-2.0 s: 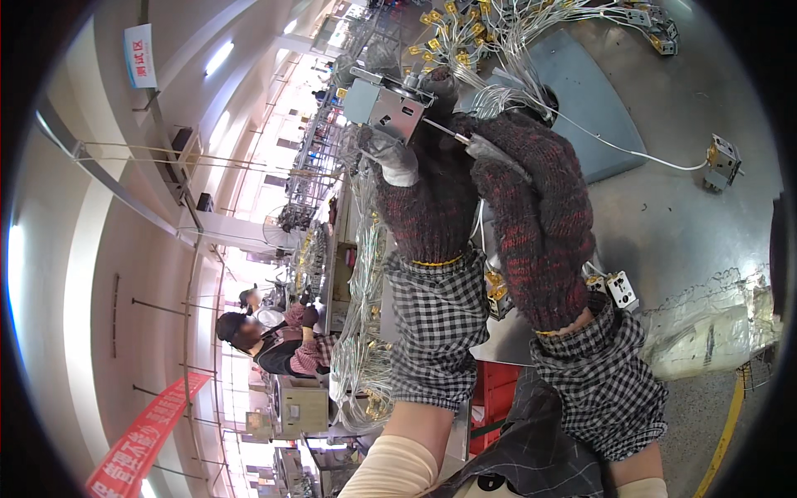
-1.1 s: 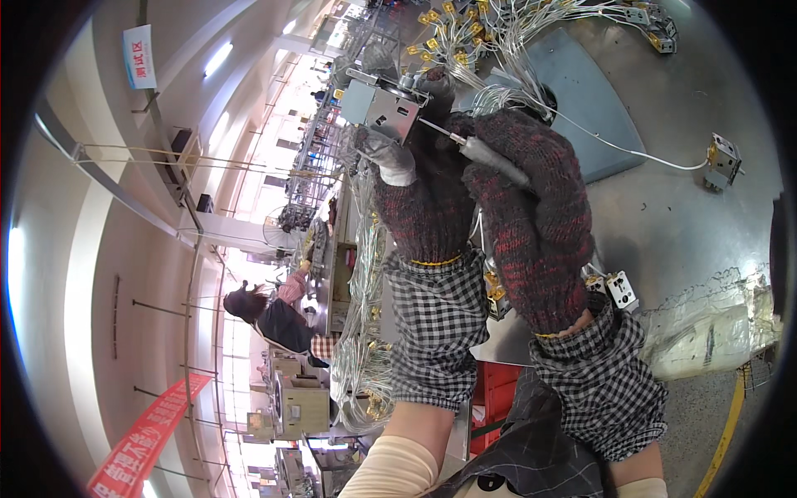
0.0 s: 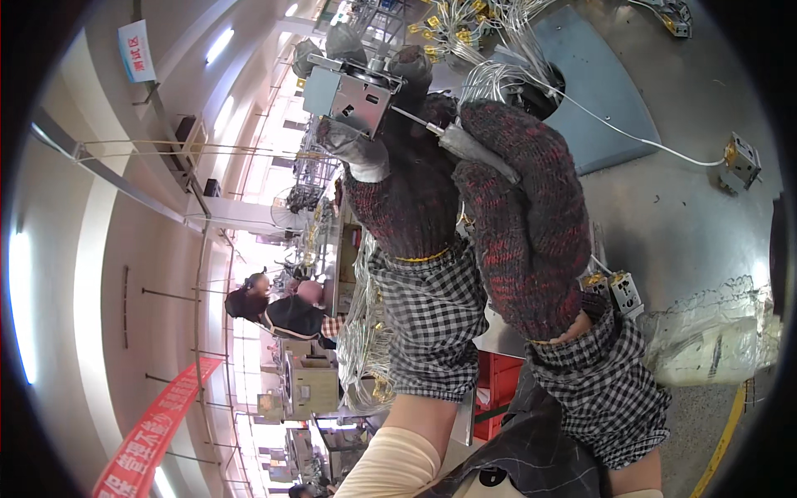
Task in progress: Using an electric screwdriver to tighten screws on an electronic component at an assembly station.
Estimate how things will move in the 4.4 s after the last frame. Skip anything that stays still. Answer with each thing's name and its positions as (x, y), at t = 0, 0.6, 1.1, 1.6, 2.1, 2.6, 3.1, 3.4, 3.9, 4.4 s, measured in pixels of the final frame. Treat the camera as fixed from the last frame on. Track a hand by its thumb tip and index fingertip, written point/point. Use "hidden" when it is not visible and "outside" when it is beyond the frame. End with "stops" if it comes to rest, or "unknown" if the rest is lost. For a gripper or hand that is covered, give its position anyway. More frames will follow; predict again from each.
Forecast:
metal thermostat box: (351, 97) (357, 98) (359, 96) (358, 97) (356, 97) (358, 97) (349, 98) (358, 100) (372, 97) (376, 100)
left hand: (328, 148)/(409, 91) (329, 138)/(405, 82) (334, 125)/(412, 75) (326, 155)/(425, 81) (315, 142)/(422, 82) (333, 138)/(417, 86) (337, 146)/(418, 95) (315, 146)/(415, 86) (333, 136)/(417, 77) (352, 141)/(408, 80)
right hand: (467, 178)/(462, 115) (473, 172)/(472, 112) (481, 172)/(484, 115) (483, 171)/(485, 116) (484, 175)/(484, 119) (483, 172)/(485, 117) (477, 176)/(480, 119) (475, 180)/(483, 128) (485, 177)/(490, 121) (483, 173)/(483, 122)

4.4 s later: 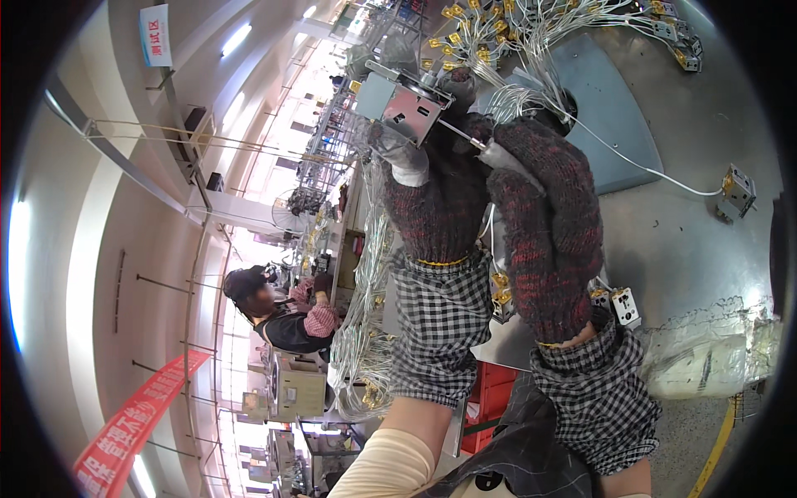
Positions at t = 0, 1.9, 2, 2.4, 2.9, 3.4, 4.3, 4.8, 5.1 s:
left hand: (377, 142)/(432, 90) (347, 144)/(459, 91) (348, 143)/(458, 92) (342, 149)/(460, 92) (339, 158)/(457, 98) (354, 140)/(446, 93) (375, 144)/(441, 100) (372, 147)/(440, 87) (388, 146)/(433, 92)

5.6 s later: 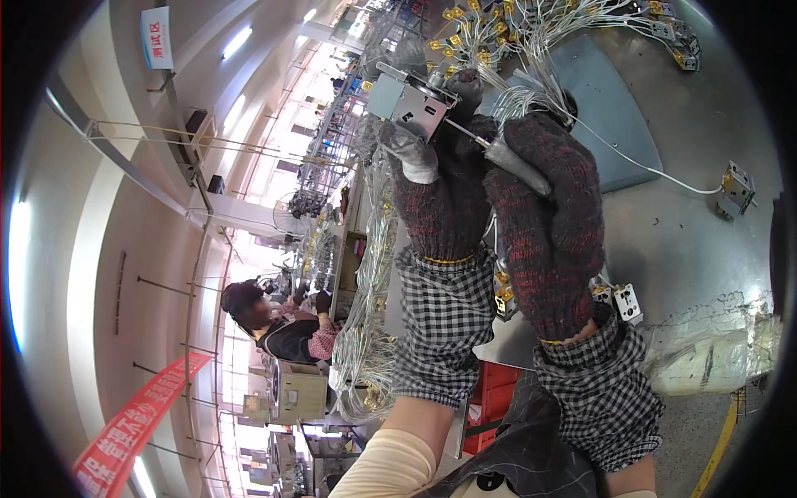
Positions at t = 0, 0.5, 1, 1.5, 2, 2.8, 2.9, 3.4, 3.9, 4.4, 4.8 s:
metal thermostat box: (411, 105) (411, 104) (413, 103) (397, 103) stops
left hand: (376, 137)/(442, 89) (372, 131)/(445, 88) (370, 138)/(449, 90) (362, 144)/(441, 95) (339, 142)/(442, 100) (356, 139)/(446, 100) (364, 136)/(442, 101) (360, 141)/(447, 99) (359, 139)/(441, 100) (354, 147)/(447, 98) (348, 151)/(446, 97)
right hand: (508, 181)/(514, 137) (507, 183)/(512, 139) (509, 184)/(518, 137) (501, 186)/(513, 135) (496, 189)/(506, 140) (499, 188)/(507, 139) (501, 188)/(508, 140) (503, 186)/(510, 138) (495, 192)/(506, 142) (497, 191)/(505, 143) (504, 190)/(508, 140)

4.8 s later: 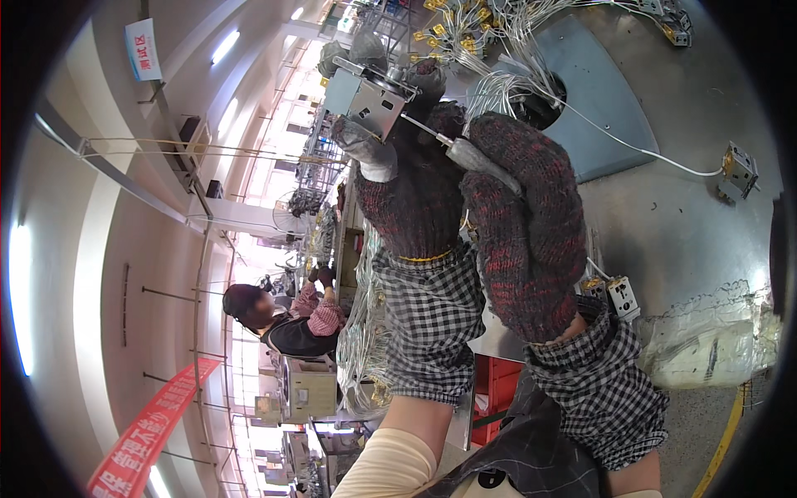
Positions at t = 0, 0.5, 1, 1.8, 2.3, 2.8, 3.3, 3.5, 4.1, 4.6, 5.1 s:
left hand: (323, 154)/(422, 89) (326, 146)/(431, 95) (334, 147)/(423, 92) (338, 142)/(417, 93) (343, 144)/(415, 97) (318, 149)/(427, 90) (316, 159)/(409, 83) (318, 150)/(403, 82) (335, 137)/(432, 91) (314, 154)/(421, 86) (332, 141)/(429, 86)

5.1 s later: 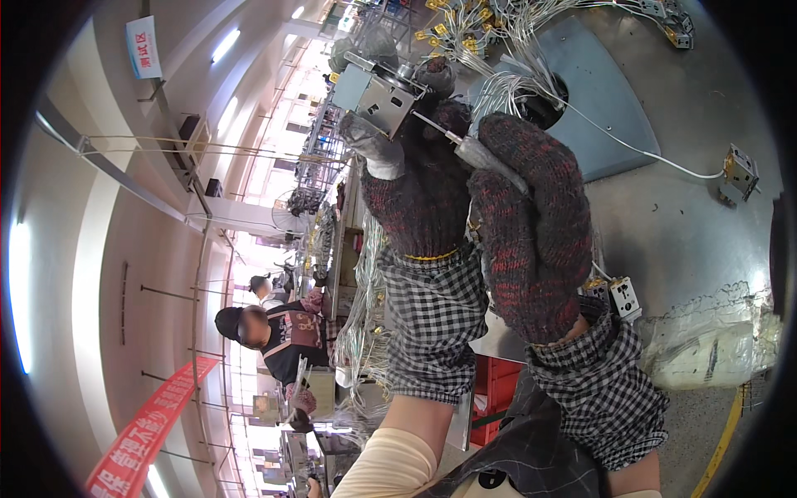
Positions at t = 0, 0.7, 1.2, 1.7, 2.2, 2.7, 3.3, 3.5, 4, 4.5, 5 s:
metal thermostat box: (377, 97) (387, 95) (394, 99) (393, 98) (388, 98) (380, 101) (379, 102) (391, 100) (389, 100) (384, 101) (379, 102)
left hand: (332, 139)/(430, 84) (350, 133)/(458, 87) (338, 143)/(427, 86) (359, 140)/(418, 87) (354, 136)/(405, 84) (345, 143)/(395, 85) (353, 139)/(411, 87) (360, 140)/(414, 87) (361, 139)/(409, 91) (347, 139)/(405, 85) (337, 151)/(439, 90)
right hand: (496, 182)/(498, 130) (505, 180)/(510, 128) (483, 183)/(491, 129) (491, 175)/(496, 121) (482, 176)/(485, 124) (477, 178)/(478, 129) (480, 173)/(482, 128) (484, 171)/(490, 125) (480, 175)/(482, 127) (476, 180)/(483, 126) (482, 181)/(485, 128)

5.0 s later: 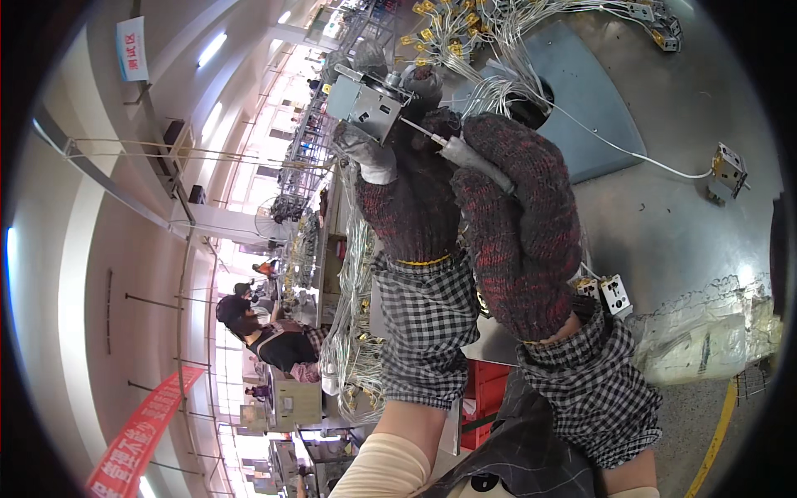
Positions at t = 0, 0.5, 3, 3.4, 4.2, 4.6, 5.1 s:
metal thermostat box: (367, 106) (365, 105) (326, 103) (321, 103) (335, 103) (317, 107) (343, 98)
gray-handled screwdriver: (458, 152) (459, 152) (440, 145) (439, 144) (444, 145) (427, 148) (448, 140)
left hand: (324, 155)/(427, 94) (322, 153)/(426, 95) (306, 164)/(350, 93) (306, 163)/(335, 107) (295, 158)/(352, 80) (304, 161)/(363, 104) (302, 143)/(395, 85)
right hand: (471, 185)/(475, 132) (469, 185)/(477, 132) (452, 180)/(462, 126) (448, 179)/(457, 123) (448, 180)/(453, 121) (440, 185)/(452, 120) (442, 182)/(451, 127)

